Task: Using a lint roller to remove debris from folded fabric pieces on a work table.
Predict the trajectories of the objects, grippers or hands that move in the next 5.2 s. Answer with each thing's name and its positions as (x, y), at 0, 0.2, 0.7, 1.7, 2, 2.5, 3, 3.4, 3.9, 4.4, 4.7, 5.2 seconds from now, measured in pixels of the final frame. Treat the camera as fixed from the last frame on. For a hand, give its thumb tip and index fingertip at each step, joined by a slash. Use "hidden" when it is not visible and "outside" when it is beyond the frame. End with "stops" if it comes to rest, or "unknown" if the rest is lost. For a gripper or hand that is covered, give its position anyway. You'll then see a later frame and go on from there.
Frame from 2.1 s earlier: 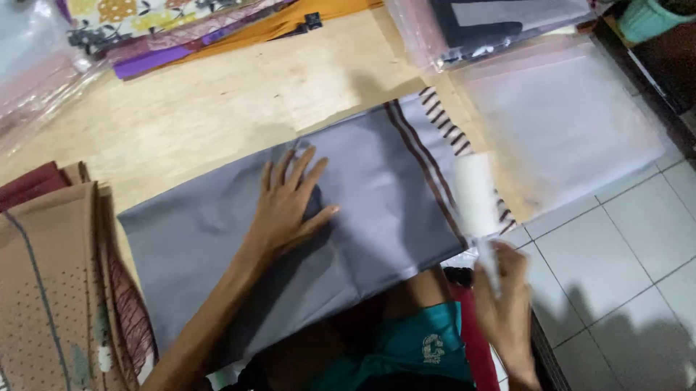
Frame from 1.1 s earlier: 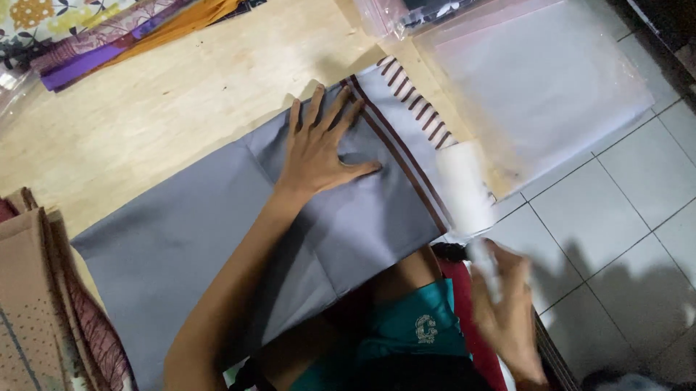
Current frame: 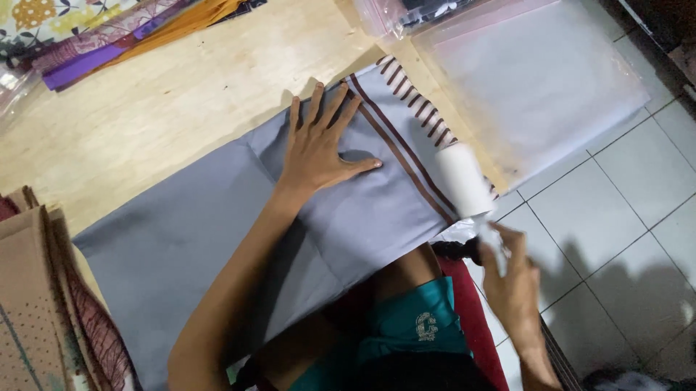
white lint roller: (471, 195) (533, 190) (353, 257) (519, 189) (336, 249) (432, 173) (499, 163) (420, 179) (504, 144) (374, 102) (383, 96) (318, 190)
left hand: (381, 163)/(359, 95) (383, 159)/(356, 87) (301, 220)/(284, 169) (320, 278)/(285, 184) (321, 277)/(282, 184) (321, 283)/(283, 183) (321, 277)/(282, 185) (321, 278)/(284, 185) (322, 278)/(283, 185) (324, 278)/(288, 183) (312, 259)/(266, 174) (309, 256)/(255, 171)
right hand: (483, 248)/(493, 225) (527, 247)/(547, 228) (383, 313)/(373, 303) (501, 288)/(485, 252) (372, 300)/(356, 302) (463, 229)/(441, 225) (494, 244)/(478, 234) (447, 239)/(431, 233) (500, 207)/(482, 210) (404, 147)/(391, 151) (407, 157)/(389, 146) (358, 231)/(354, 204)

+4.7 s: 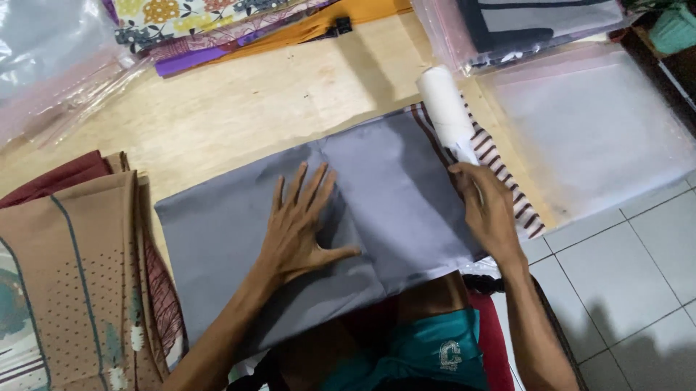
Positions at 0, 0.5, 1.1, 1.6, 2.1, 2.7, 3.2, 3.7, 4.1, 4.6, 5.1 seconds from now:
white lint roller: (451, 121) (374, 196) (348, 181) (373, 166) (461, 129) (420, 171) (454, 132) (500, 77) (476, 42) (465, 22) (462, 36)
left hand: (363, 257)/(335, 172) (357, 255)/(322, 170) (342, 231)/(304, 155) (341, 231)/(309, 161) (340, 232)/(307, 160) (351, 251)/(336, 174) (352, 250)/(335, 176) (353, 250)/(336, 175) (352, 250)/(335, 177) (349, 245)/(335, 175) (350, 244)/(335, 175)
right hand: (464, 178)/(450, 165) (406, 240)/(405, 215) (367, 227)/(359, 199) (390, 211)/(384, 192) (470, 176)/(469, 157) (442, 230)/(438, 211) (465, 186)/(449, 177) (500, 130)/(490, 122) (460, 110)/(472, 86) (453, 79)/(466, 63) (467, 102)/(467, 82)

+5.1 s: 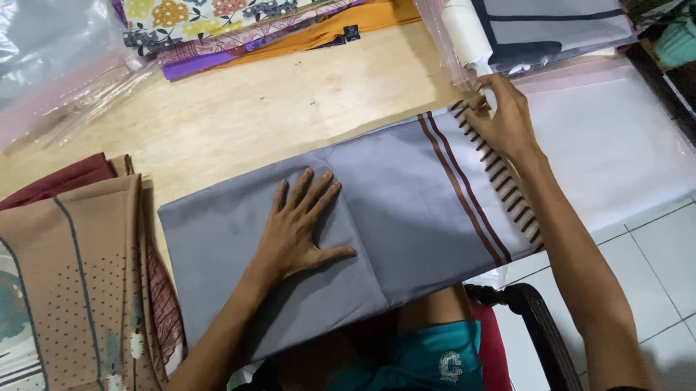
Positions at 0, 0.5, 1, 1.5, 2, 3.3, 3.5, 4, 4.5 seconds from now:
white lint roller: (471, 46) (458, 49) (433, 61) (431, 48) (442, 38) (420, 163) (455, 137) (546, 96) (407, 212)
left hand: (354, 252)/(340, 182) (357, 257)/(342, 183) (357, 258)/(340, 184) (357, 259)/(341, 184) (354, 248)/(338, 184) (368, 217)/(342, 149) (368, 219)/(342, 148) (368, 214)/(344, 143) (369, 247)/(348, 165)
right hand: (474, 111)/(474, 91) (461, 112)/(464, 93) (455, 110)/(445, 96) (454, 98)/(443, 91) (465, 91)/(456, 88) (442, 210)/(440, 190) (475, 180)/(476, 161) (543, 171)/(558, 149) (433, 264)/(426, 243)

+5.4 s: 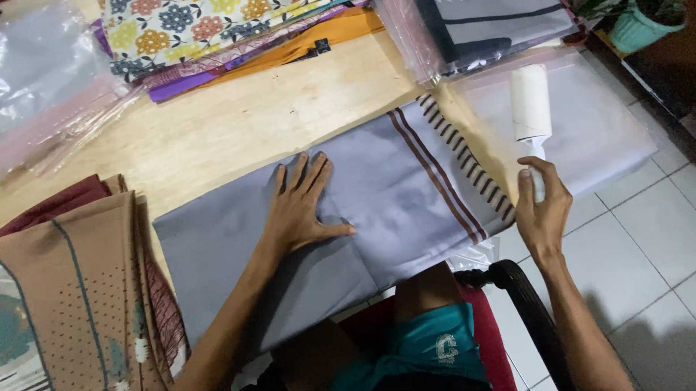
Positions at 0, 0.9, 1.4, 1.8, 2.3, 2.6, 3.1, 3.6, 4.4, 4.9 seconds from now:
white lint roller: (532, 119) (575, 215) (600, 227) (601, 228) (597, 224) (581, 219) (443, 233) (433, 235) (480, 211) (461, 204)
left hand: (355, 235)/(330, 165) (410, 109)/(405, 106) (426, 95)/(421, 101) (421, 106)/(417, 108) (424, 99)/(418, 92) (426, 174)/(417, 141) (416, 205)/(414, 150) (394, 184)/(390, 145) (380, 165)/(376, 127) (405, 199)/(399, 147)
right hand: (527, 174)/(519, 163) (515, 228)/(513, 242) (522, 241)/(531, 257) (530, 244)/(532, 253) (528, 246)/(533, 248) (546, 269)/(560, 260) (464, 285)/(465, 265) (461, 279)/(461, 260) (495, 265)/(494, 244) (485, 248)/(485, 237)

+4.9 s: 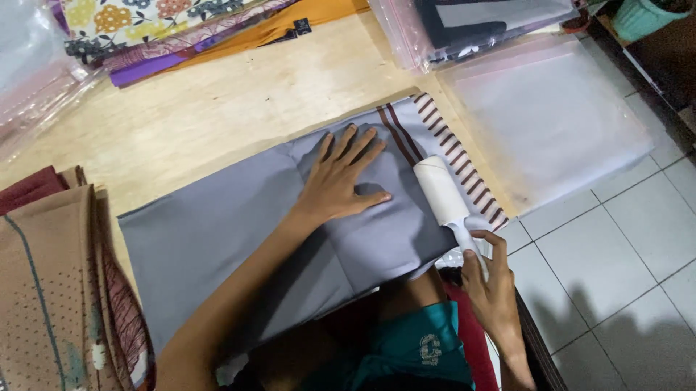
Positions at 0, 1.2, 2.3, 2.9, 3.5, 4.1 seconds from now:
white lint roller: (447, 204) (514, 196) (497, 209) (462, 207) (427, 170) (475, 120)
left hand: (388, 197)/(383, 141) (392, 210)/(380, 135) (393, 211)/(379, 133) (375, 194)/(356, 128) (355, 184)/(333, 124) (357, 182)/(333, 117)
right hand: (469, 252)/(471, 239) (524, 250)/(534, 231) (516, 259)/(521, 245) (489, 256)/(490, 240) (444, 216)/(443, 191) (484, 162)/(491, 138)

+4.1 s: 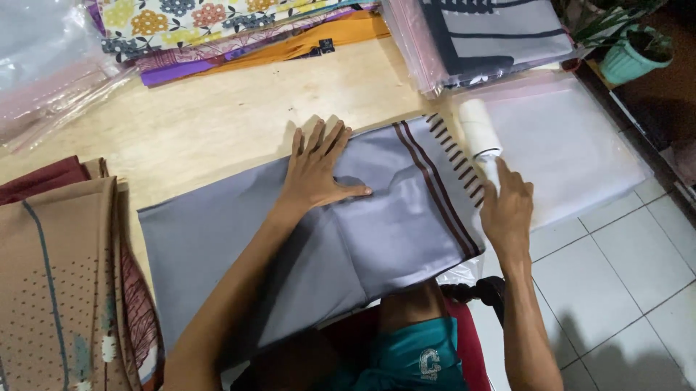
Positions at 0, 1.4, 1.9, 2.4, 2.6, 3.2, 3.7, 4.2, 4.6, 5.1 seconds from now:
white lint roller: (483, 142) (455, 111) (396, 124) (373, 223) (355, 210) (287, 255) (215, 294) (183, 196) (263, 236) (215, 343)
left hand: (371, 193)/(350, 130) (376, 225)/(368, 173) (379, 248)/(371, 189) (382, 362)/(386, 295) (373, 367)/(382, 298) (327, 371)/(313, 332) (257, 380)/(224, 359) (261, 370)/(228, 351) (234, 385)/(186, 374) (172, 368)/(147, 328)
right hand: (490, 181)/(497, 159) (445, 158)/(449, 155) (412, 159)/(414, 137) (407, 238)/(399, 225) (389, 216)/(388, 198) (330, 258)/(320, 240) (252, 283)/(252, 269) (217, 200)/(227, 186) (286, 304)/(283, 294) outside

